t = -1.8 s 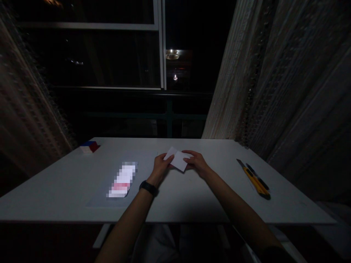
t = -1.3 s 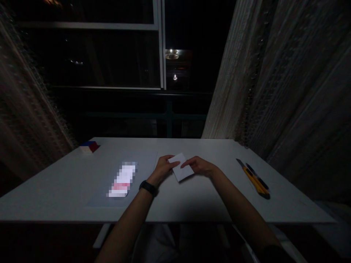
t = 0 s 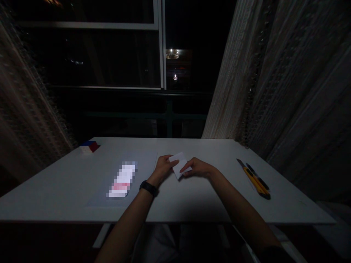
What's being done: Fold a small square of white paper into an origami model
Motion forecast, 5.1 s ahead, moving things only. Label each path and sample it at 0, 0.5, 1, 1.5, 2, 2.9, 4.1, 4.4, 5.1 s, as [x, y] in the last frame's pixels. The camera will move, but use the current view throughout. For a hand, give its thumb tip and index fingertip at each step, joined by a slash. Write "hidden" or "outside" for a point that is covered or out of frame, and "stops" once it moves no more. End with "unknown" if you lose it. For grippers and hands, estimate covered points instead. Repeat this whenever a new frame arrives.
right hand: [186, 177]/[180, 173] [182, 168]/[181, 167] [185, 157]/[181, 162] [185, 168]/[186, 169] [183, 160]/[185, 155] [182, 159]/[182, 154] [183, 162]/[181, 156] [184, 161]/[180, 155] [182, 163]/[177, 157]

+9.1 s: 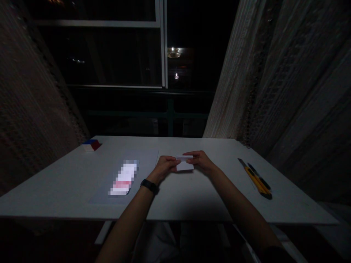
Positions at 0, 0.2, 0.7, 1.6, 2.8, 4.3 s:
left hand: [182, 162]/[180, 163] [182, 162]/[180, 163] [178, 162]/[179, 159] [179, 160]/[180, 157] [177, 159]/[174, 156] [177, 159]/[176, 156]
right hand: [187, 162]/[183, 155] [186, 161]/[182, 155] [185, 166]/[181, 159] [182, 160]/[180, 157] [180, 157]/[177, 155] [180, 159]/[177, 151]

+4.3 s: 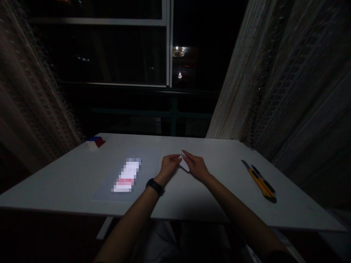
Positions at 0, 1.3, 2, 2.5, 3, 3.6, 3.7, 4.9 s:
small folded white paper: [184, 163] [182, 162] [182, 162] [183, 162] [184, 162] [187, 165] [189, 167] [191, 172]
left hand: [183, 158]/[181, 155] [181, 159]/[181, 157] [181, 158]/[181, 157] [182, 159]/[181, 158] [183, 160]/[181, 159] [186, 162]/[184, 162] [186, 164]/[185, 164] [186, 168]/[186, 167]
right hand: [185, 159]/[182, 151] [185, 161]/[180, 156] [184, 160]/[180, 154] [184, 160]/[181, 154] [185, 158]/[183, 152] [186, 160]/[184, 155] [187, 161]/[184, 158] [188, 164]/[189, 165]

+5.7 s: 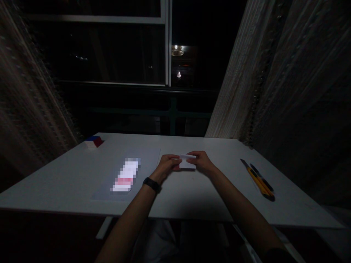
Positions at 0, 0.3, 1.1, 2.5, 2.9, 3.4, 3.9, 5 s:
small folded white paper: [187, 161] [187, 164] [187, 164] [186, 160] [186, 162] [187, 169] [187, 172] [187, 168]
left hand: [183, 161]/[181, 159] [185, 162]/[181, 163] [184, 162]/[181, 163] [184, 159]/[180, 160] [184, 160]/[180, 164] [185, 167]/[181, 169] [186, 169]/[182, 169] [185, 166]/[180, 166]
right hand: [187, 162]/[187, 157] [188, 164]/[186, 159] [189, 162]/[186, 159] [189, 161]/[187, 155] [188, 162]/[188, 158] [185, 166]/[183, 160] [182, 164]/[184, 164] [187, 165]/[188, 164]

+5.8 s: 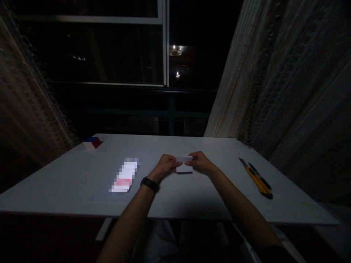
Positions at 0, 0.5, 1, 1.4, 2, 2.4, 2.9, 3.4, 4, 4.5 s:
left hand: [185, 164]/[178, 167] [184, 161]/[179, 164] [184, 161]/[178, 163] [185, 162]/[176, 164] [183, 161]/[178, 163] [183, 160]/[177, 162] [180, 156]/[178, 155] [181, 157]/[178, 159] [178, 158]/[179, 156] [182, 160]/[178, 152]
right hand: [186, 165]/[189, 163] [186, 164]/[187, 161] [184, 161]/[185, 161] [183, 158]/[186, 159] [185, 156]/[186, 159] [186, 156]/[187, 158] [184, 162]/[191, 165] [185, 158]/[191, 162] [190, 161]/[188, 159] [183, 165]/[181, 154]

